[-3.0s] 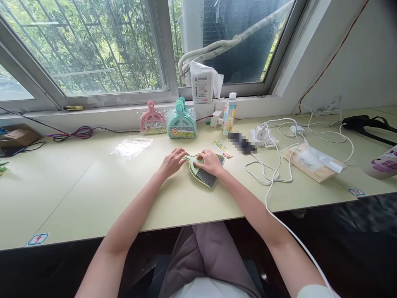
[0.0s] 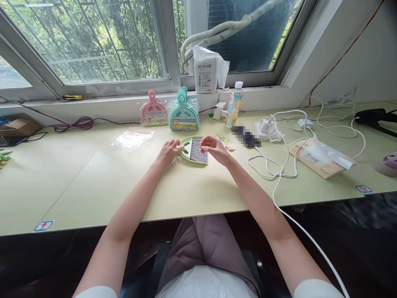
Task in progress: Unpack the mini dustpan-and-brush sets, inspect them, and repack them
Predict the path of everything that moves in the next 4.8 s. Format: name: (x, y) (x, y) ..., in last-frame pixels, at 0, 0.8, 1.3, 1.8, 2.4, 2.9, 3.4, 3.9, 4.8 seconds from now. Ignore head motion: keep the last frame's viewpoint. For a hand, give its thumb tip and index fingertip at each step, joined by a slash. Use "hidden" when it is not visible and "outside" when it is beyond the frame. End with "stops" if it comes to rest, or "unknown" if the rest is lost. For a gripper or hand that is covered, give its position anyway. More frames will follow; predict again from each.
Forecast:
green mini dustpan and brush set: (194, 151) (192, 151) (192, 151) (184, 151) (183, 150) (179, 150) (179, 149) (179, 149) (189, 143)
colorful label card of green set: (226, 142) (226, 142) (226, 142) (226, 142) (226, 142) (220, 139) (215, 154) (208, 162) (198, 148)
left hand: (176, 150)/(184, 148) (173, 149)/(183, 148) (182, 149)/(177, 154) (173, 148)/(170, 152) (170, 143)/(170, 144) (170, 143)/(172, 143) (168, 141)/(172, 141) (167, 140)/(173, 140) (187, 146)/(185, 136)
right hand: (201, 148)/(201, 145) (203, 148)/(203, 145) (203, 148)/(203, 145) (204, 148)/(202, 145) (211, 144)/(206, 145) (218, 145)/(220, 140) (211, 151)/(212, 145) (207, 153)/(205, 150) (203, 143)/(205, 134)

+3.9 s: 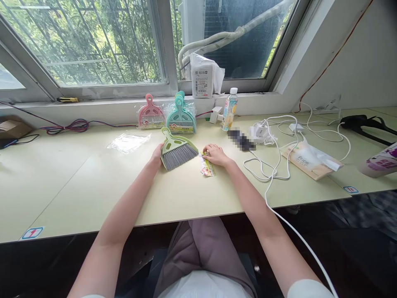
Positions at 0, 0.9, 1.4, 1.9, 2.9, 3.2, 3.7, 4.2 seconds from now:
green mini dustpan and brush set: (177, 152) (187, 146) (188, 146) (187, 142) (190, 146) (190, 147) (188, 152) (191, 148)
colorful label card of green set: (206, 165) (195, 150) (192, 153) (192, 148) (194, 148) (195, 149) (192, 154) (194, 149)
clear plastic bag of green set: (128, 142) (128, 142) (128, 142) (128, 142) (128, 142) (152, 142) (155, 141) (150, 138)
left hand: (165, 143)/(171, 144) (186, 149)/(183, 140) (187, 153)/(183, 139) (185, 150)/(178, 135) (145, 150)/(150, 154) (156, 149)/(157, 150) (158, 150)/(164, 152) (155, 146)/(163, 141)
right hand: (205, 156)/(203, 153) (201, 146)/(203, 138) (200, 148)/(199, 141) (201, 144)/(201, 140) (197, 150)/(196, 149) (197, 151)/(195, 150) (194, 155)/(192, 154) (197, 152)/(195, 151)

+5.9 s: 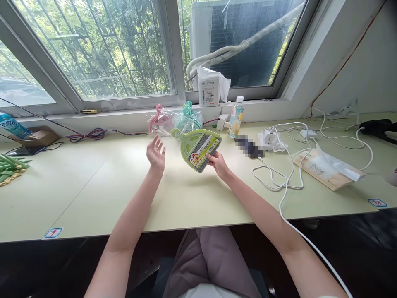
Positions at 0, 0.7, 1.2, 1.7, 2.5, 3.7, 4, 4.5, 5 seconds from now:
green mini dustpan and brush set: (197, 147) (195, 150) (196, 147) (193, 152) (205, 141) (206, 141) (201, 142) (208, 139) (203, 142)
colorful label card of green set: (203, 151) (200, 153) (202, 152) (198, 155) (208, 150) (210, 149) (206, 150) (210, 146) (207, 149)
clear plastic bag of green set: (171, 124) (179, 129) (187, 125) (188, 128) (186, 131) (193, 131) (189, 133) (205, 134) (201, 141)
left hand: (153, 142)/(158, 137) (173, 144)/(178, 140) (178, 146)/(181, 139) (187, 151)/(188, 144) (194, 153)/(199, 151) (201, 158)/(198, 152) (196, 153)/(195, 147) (204, 159)/(206, 153) (198, 155)/(199, 149)
right hand: (206, 153)/(204, 151) (203, 155)/(202, 153) (204, 154)/(203, 152) (202, 156)/(201, 154) (209, 153)/(210, 152) (209, 152)/(212, 149) (206, 153)/(209, 150) (209, 151)/(213, 148) (207, 153)/(209, 148)

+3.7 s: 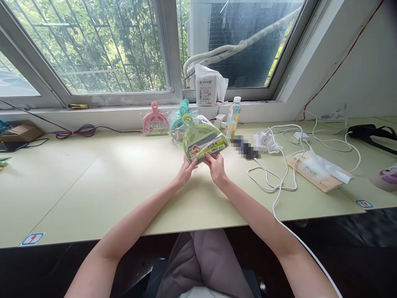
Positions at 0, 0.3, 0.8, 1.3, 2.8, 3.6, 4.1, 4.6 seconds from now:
green mini dustpan and brush set: (202, 141) (197, 142) (204, 139) (199, 141) (198, 145) (191, 146) (189, 148) (189, 153)
colorful label card of green set: (207, 149) (202, 151) (207, 146) (203, 150) (202, 153) (195, 151) (193, 154) (193, 158)
clear plastic bag of green set: (189, 131) (185, 132) (202, 134) (199, 141) (198, 144) (190, 150) (188, 153) (189, 156)
left hand: (197, 159)/(194, 152) (192, 153)/(191, 147) (200, 160)/(203, 153) (194, 156)/(195, 149) (193, 156)/(193, 150) (186, 156)/(184, 150) (184, 157)/(182, 151) (182, 155)/(180, 150)
right hand: (205, 152)/(208, 150) (202, 153)/(205, 150) (205, 151)/(209, 149) (203, 153)/(205, 148) (201, 156)/(203, 152) (199, 160)/(202, 159) (205, 156)/(208, 157) (209, 157)/(209, 152)

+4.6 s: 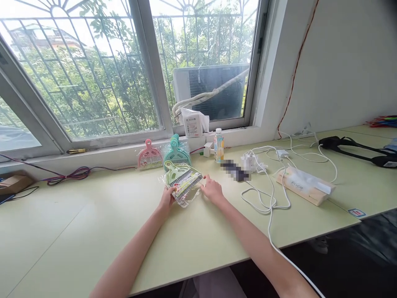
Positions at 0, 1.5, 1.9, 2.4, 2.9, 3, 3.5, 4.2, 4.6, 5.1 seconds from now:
green mini dustpan and brush set: (184, 184) (182, 184) (181, 184) (183, 183) (185, 182) (186, 182) (188, 173) stops
colorful label card of green set: (188, 188) (183, 189) (183, 188) (186, 188) (188, 188) (189, 188) (189, 179) (188, 182) stops
clear plastic bag of green set: (184, 186) (182, 186) (182, 186) (183, 186) (185, 185) (186, 185) (188, 175) stops
left hand: (177, 187)/(175, 181) (172, 188)/(175, 185) (173, 189)/(176, 188) (176, 196)/(177, 192) (180, 197)/(180, 190) (180, 195)/(180, 185) (180, 187)/(182, 185) (177, 183)/(181, 183) (176, 184)/(177, 190) (177, 186)/(174, 181)

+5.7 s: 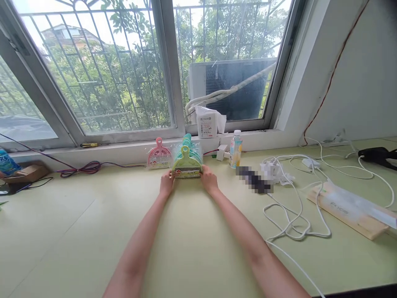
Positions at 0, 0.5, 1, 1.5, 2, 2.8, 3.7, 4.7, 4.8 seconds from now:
pink mini dustpan and brush set: (159, 156) (159, 156) (159, 156) (159, 156) (159, 171) (158, 230) (195, 209) (195, 190) (196, 191)
colorful label card of pink set: (159, 166) (159, 166) (159, 166) (159, 166) (161, 182) (165, 238) (199, 214) (204, 199) (206, 199)
clear plastic bag of pink set: (159, 157) (159, 157) (159, 157) (159, 157) (159, 173) (157, 232) (195, 211) hidden hidden
left hand: (175, 176)/(176, 173) (177, 171)/(176, 167) (179, 169)/(175, 169) (164, 173)/(159, 166) unknown
right hand: (201, 174)/(200, 168) (201, 169)/(203, 162) (203, 166)/(204, 165) (195, 171)/(194, 164) (191, 174)/(188, 168) (187, 210)/(185, 211) (214, 191)/(207, 190) (207, 193)/(207, 194) (208, 194)/(208, 194)

